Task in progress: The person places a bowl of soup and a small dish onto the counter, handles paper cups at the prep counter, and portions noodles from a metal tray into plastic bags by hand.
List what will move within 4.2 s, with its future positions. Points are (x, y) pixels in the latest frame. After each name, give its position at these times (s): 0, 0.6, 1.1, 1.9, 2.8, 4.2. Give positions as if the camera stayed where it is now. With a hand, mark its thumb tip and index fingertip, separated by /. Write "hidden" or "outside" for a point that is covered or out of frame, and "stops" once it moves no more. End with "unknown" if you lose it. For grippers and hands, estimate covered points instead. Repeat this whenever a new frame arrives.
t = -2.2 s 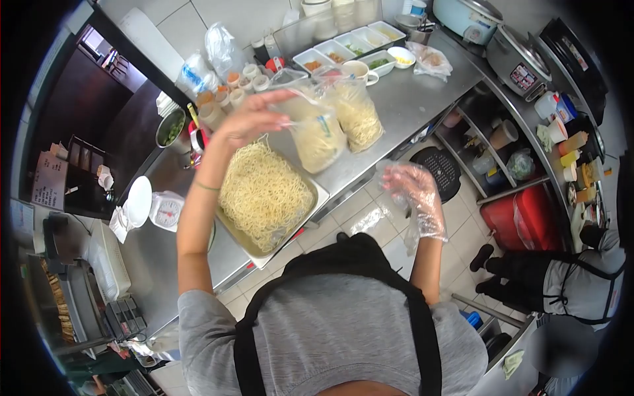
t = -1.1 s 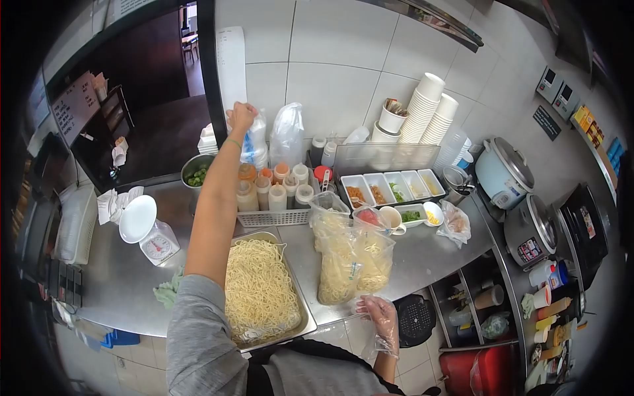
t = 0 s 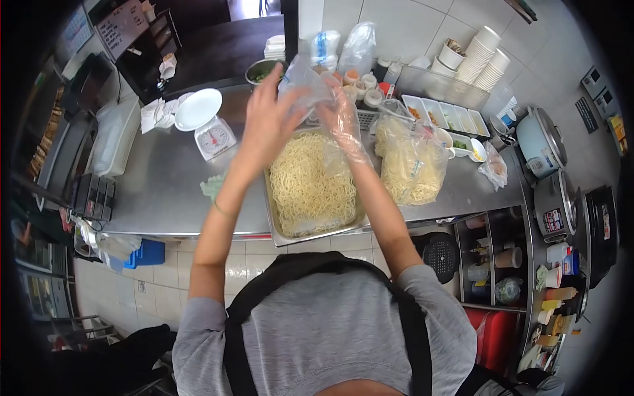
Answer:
clear plastic bag: (305, 87) (199, 173) (197, 180) (209, 184) stops
handful of yellow noodles: hidden (306, 183) (327, 94) (310, 169) (307, 153) (304, 114)
left hand: (295, 101)/(291, 76) (183, 206)/(177, 183) (177, 217)/(173, 194) (191, 215)/(189, 193) stops
right hand: (317, 106)/(323, 81) (307, 188)/(299, 169) (328, 83)/(322, 54) (317, 172)/(312, 154) (316, 131)/(306, 119) (304, 64)/(301, 53)

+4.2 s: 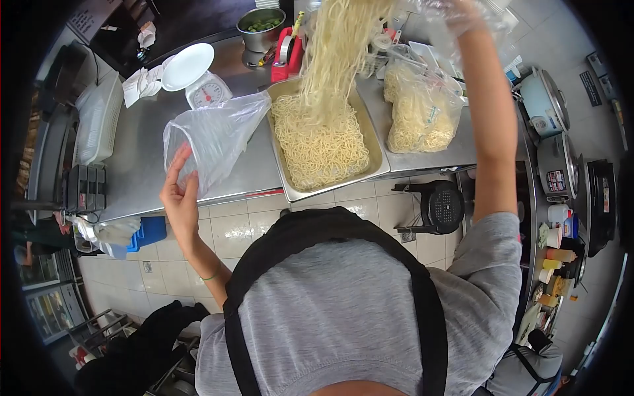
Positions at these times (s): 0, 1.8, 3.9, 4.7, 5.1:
clear plastic bag: (213, 139) (210, 142) (215, 147) (257, 183) (269, 182)
handful of yellow noodles: (339, 45) (334, 47) (329, 44) (334, 97) (355, 24)
left hand: (193, 176)/(189, 150) (192, 181)/(188, 154) (195, 184)/(190, 157) (224, 202)/(226, 172) (231, 202)/(244, 160)
right hand: outside outside outside (348, 95)/(346, 78) outside

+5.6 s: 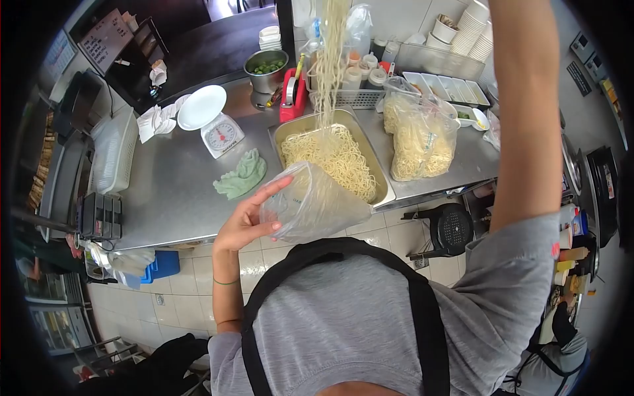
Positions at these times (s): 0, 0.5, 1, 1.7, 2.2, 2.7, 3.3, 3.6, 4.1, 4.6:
clear plastic bag: (268, 195) (249, 175) (253, 172) (267, 183) (296, 159) (326, 135) (302, 135) (313, 151) (303, 135) (294, 136)
handful of yellow noodles: (336, 59) (323, 50) (330, 157) (363, 65) (329, 42) (289, 21) (322, 110) (325, 141) (307, 143) (301, 142)

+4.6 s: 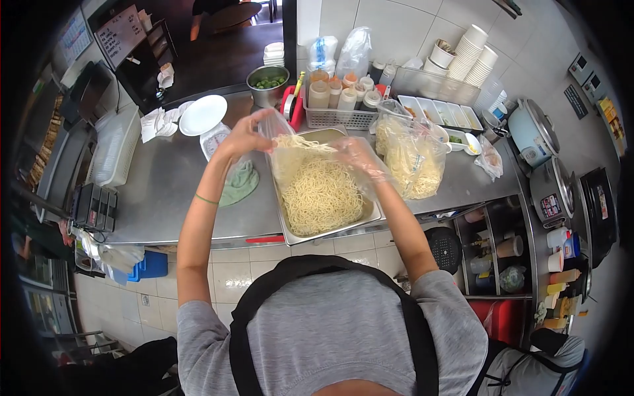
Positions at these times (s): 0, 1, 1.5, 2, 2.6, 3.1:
clear plastic bag: (284, 150) (294, 154) (276, 121) (289, 144) (292, 150) (289, 150)
handful of yellow noodles: (291, 156) (295, 167) (280, 134) (291, 155) (293, 160) (291, 161)
left hand: (273, 144)/(275, 111) (288, 145)/(285, 113) (270, 103)/(265, 72) (282, 124)/(279, 96) (285, 151)/(282, 120) (286, 144)/(282, 118)
right hand: (333, 154)/(332, 146) (301, 126)/(294, 112) (318, 119)/(313, 120) (290, 47)/(297, 43) (307, 89)/(301, 87) (285, 33)/(281, 29)

